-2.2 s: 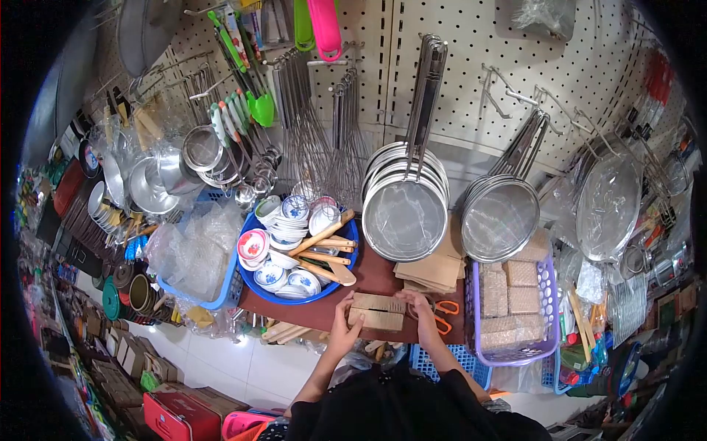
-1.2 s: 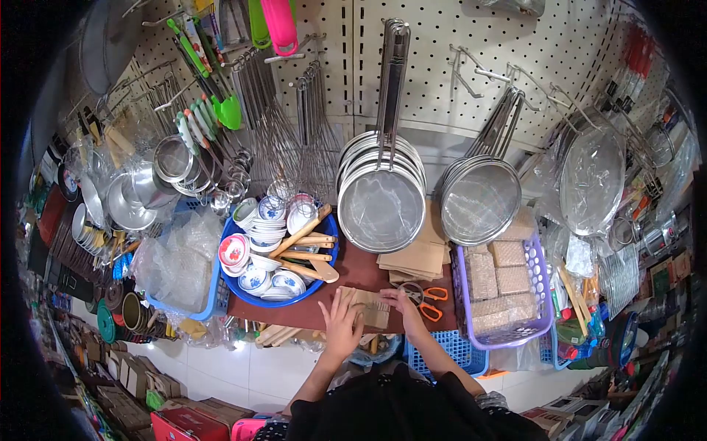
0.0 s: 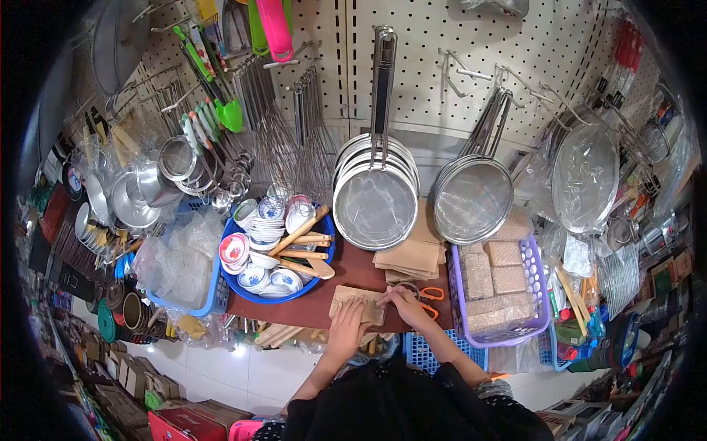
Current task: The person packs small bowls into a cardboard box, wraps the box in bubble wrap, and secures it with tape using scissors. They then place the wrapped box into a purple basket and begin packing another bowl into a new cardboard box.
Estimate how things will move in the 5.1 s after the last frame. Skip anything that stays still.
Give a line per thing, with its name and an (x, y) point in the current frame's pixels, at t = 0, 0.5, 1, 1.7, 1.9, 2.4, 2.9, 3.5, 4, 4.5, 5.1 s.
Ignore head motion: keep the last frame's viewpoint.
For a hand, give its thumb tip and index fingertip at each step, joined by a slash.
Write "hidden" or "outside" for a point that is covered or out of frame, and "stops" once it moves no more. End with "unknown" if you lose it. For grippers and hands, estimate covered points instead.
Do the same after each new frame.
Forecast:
left hand: (370, 325)/(364, 304) (370, 325)/(367, 307) (371, 326)/(372, 315) (370, 326)/(371, 315) (370, 326)/(371, 316) (368, 324)/(360, 303) (368, 324)/(360, 304) (325, 302)/(331, 300) (344, 308)/(339, 307) (351, 325)/(337, 290) (364, 308)/(344, 284)
right hand: (387, 288)/(382, 301) (388, 288)/(380, 303) (386, 290)/(380, 304) (378, 308)/(382, 290) (378, 302)/(383, 287) (376, 315)/(383, 288) (376, 316)/(383, 288) (395, 295)/(389, 303) (398, 310)/(398, 302) (399, 308)/(397, 294) (386, 303)/(378, 297)

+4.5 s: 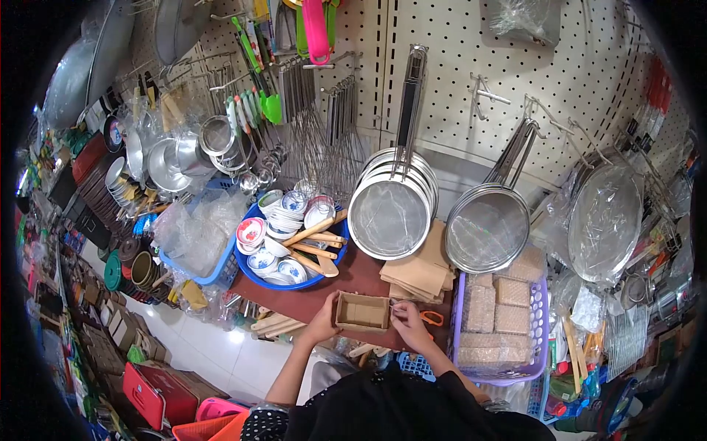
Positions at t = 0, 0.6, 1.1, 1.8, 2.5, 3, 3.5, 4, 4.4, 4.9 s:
small bowl with red floral pattern: (251, 232) (251, 232) (251, 232) (251, 232) (251, 232) (250, 231) (254, 241) (272, 259) (328, 284) (367, 298)
left hand: (344, 329)/(339, 291) (358, 312)/(343, 284) (362, 328)/(352, 294) (360, 328)/(351, 290) (282, 295)/(282, 287) (231, 237)/(227, 228) (234, 236)/(233, 231) (251, 255)/(251, 254) (307, 282)/(309, 278) (351, 300)/(349, 296)
right hand: (394, 323)/(395, 308) (381, 314)/(375, 307) (372, 332)/(375, 296) (370, 333)/(379, 292) (342, 295)/(343, 287) (248, 255)/(248, 259) (251, 242)/(249, 254) (273, 264)/(275, 277) (333, 293)/(332, 305) (376, 303)/(383, 300)

